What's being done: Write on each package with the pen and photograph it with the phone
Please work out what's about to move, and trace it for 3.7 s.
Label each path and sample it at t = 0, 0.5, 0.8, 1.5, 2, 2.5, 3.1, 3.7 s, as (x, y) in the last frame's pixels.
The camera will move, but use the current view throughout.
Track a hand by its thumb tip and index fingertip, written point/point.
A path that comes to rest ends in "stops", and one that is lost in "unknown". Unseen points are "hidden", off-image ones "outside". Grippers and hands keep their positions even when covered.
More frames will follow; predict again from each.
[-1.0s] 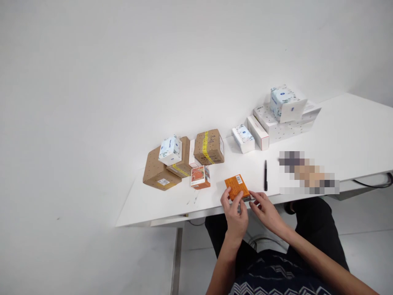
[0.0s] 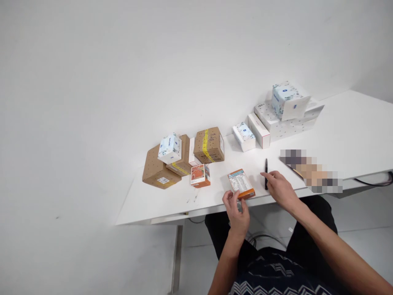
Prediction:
black pen: (266, 174) (266, 169) (283, 165) (250, 173) (247, 173) (246, 173) (257, 173) (257, 175)
left hand: (240, 200)/(239, 191) (247, 200)/(251, 191) (254, 195)/(256, 183) (253, 195)/(255, 191) (253, 196)/(254, 191) (253, 196)/(253, 190) stops
right hand: (268, 181)/(260, 175) (270, 170)/(266, 171) (275, 164)/(271, 163) (242, 172)/(242, 176) (239, 171)/(240, 176) (238, 171)/(241, 176) (259, 168)/(253, 162) (284, 168)/(293, 157)

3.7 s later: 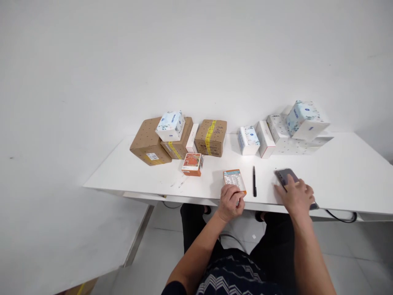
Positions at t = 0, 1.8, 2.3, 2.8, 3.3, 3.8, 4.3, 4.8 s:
small orange printed box: (234, 182) hidden (231, 172) (233, 177) (234, 182) (235, 183) (248, 151) (254, 132)
smartphone in a picture case: (295, 188) (237, 206) (236, 206) (256, 205) (286, 185) (287, 190) stops
right hand: (277, 183)/(288, 175) (244, 194)/(226, 193) (244, 194)/(226, 193) (263, 192)/(248, 191) (279, 185)/(286, 177) (245, 190)/(250, 175) (243, 160)/(250, 146) (251, 139)/(261, 126)

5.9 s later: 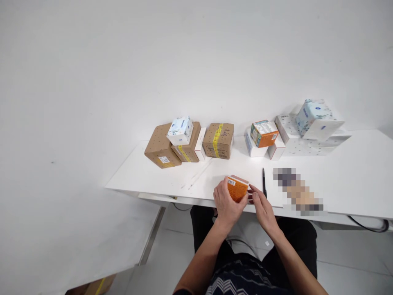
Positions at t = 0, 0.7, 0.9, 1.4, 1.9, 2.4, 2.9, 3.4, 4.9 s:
small orange printed box: (238, 188) (239, 183) (243, 181) (241, 181) (243, 183) (242, 183) (243, 183) (245, 182) (245, 179)
black pen: (264, 183) (264, 183) (264, 183) (264, 183) (264, 183) (264, 183) (264, 184) (295, 182) (260, 178)
left hand: (244, 194)/(226, 177) (235, 195)/(232, 184) (235, 193)/(232, 183) (235, 194)/(232, 183) (236, 192)/(232, 182) (236, 188)/(233, 179) (235, 188)/(230, 179) (239, 191)/(242, 185) (241, 188)/(244, 185)
right hand: (253, 194)/(248, 185) (249, 194)/(249, 183) (251, 192)/(252, 182) (247, 195)/(250, 182) (251, 193)/(251, 184) (253, 184)/(250, 181) (268, 188)/(259, 184) (283, 178)/(286, 179) (246, 175)/(247, 181)

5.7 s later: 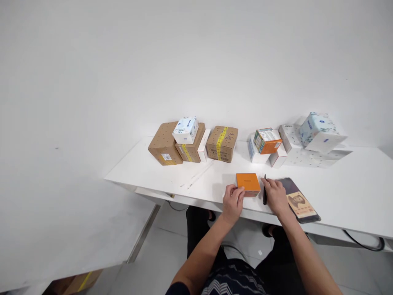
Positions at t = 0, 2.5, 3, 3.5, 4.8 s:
smartphone in a picture case: (298, 200) (252, 207) (252, 208) (265, 205) (302, 203)
right hand: (268, 187)/(261, 179) (261, 196)/(240, 195) (259, 195)/(241, 195) (275, 194)/(255, 193) (243, 191)/(241, 172)

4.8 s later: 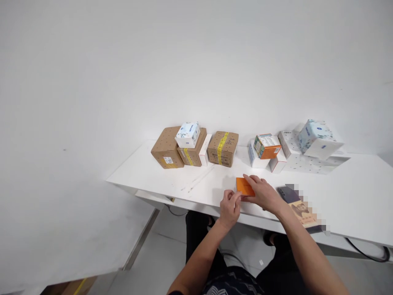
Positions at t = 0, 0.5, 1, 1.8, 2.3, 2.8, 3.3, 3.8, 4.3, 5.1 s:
small orange printed box: (246, 188) (265, 157) (273, 134) stops
brown cardboard box with yellow tape: (223, 148) (223, 148) (223, 148) (232, 179) (237, 179) (242, 187) (241, 181) (245, 190) stops
black pen: (262, 184) (262, 184) (262, 184) (262, 184) (262, 184) (262, 184) (262, 184) (262, 184) (262, 184) (287, 190)
left hand: (238, 198)/(242, 192) (229, 194)/(228, 187) (231, 173)/(223, 162) (242, 202)/(230, 181) (223, 193)/(220, 181) (218, 200)/(220, 194) (222, 195)/(221, 187) (222, 204)/(224, 201) (240, 210)/(248, 205) (250, 206)/(252, 200)
right hand: (243, 196)/(241, 176) (265, 165)/(278, 152) (267, 144)/(291, 135) (257, 197)/(254, 192) (251, 197)/(252, 185) (259, 207)/(258, 202) (265, 198)/(260, 187) (272, 206)/(262, 201) (262, 200)/(261, 190) (284, 195)/(283, 190)

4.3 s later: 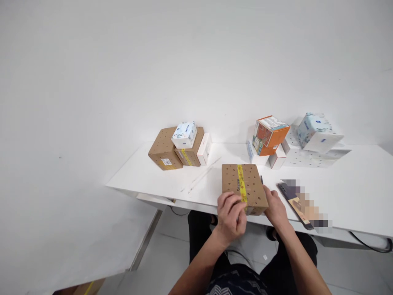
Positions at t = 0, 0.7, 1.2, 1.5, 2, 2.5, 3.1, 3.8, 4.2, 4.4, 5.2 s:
black pen: (262, 180) (287, 190) (271, 179) (258, 171) (258, 177) (257, 177) (270, 176) (255, 165) (252, 168) (251, 168) hidden
left hand: (240, 210)/(248, 205) (250, 205)/(252, 199) (258, 207)/(256, 195) (261, 207)/(253, 192) (263, 206)/(253, 190) (263, 208)/(252, 191) stops
right hand: (262, 197)/(262, 188) (284, 193)/(284, 187) (265, 172)/(258, 170) (244, 167)/(243, 172) (242, 174)/(244, 178) (241, 174)/(243, 178) (252, 168)/(253, 173) (238, 167)/(240, 171) (236, 170)/(238, 174) (236, 170)/(238, 174) unknown

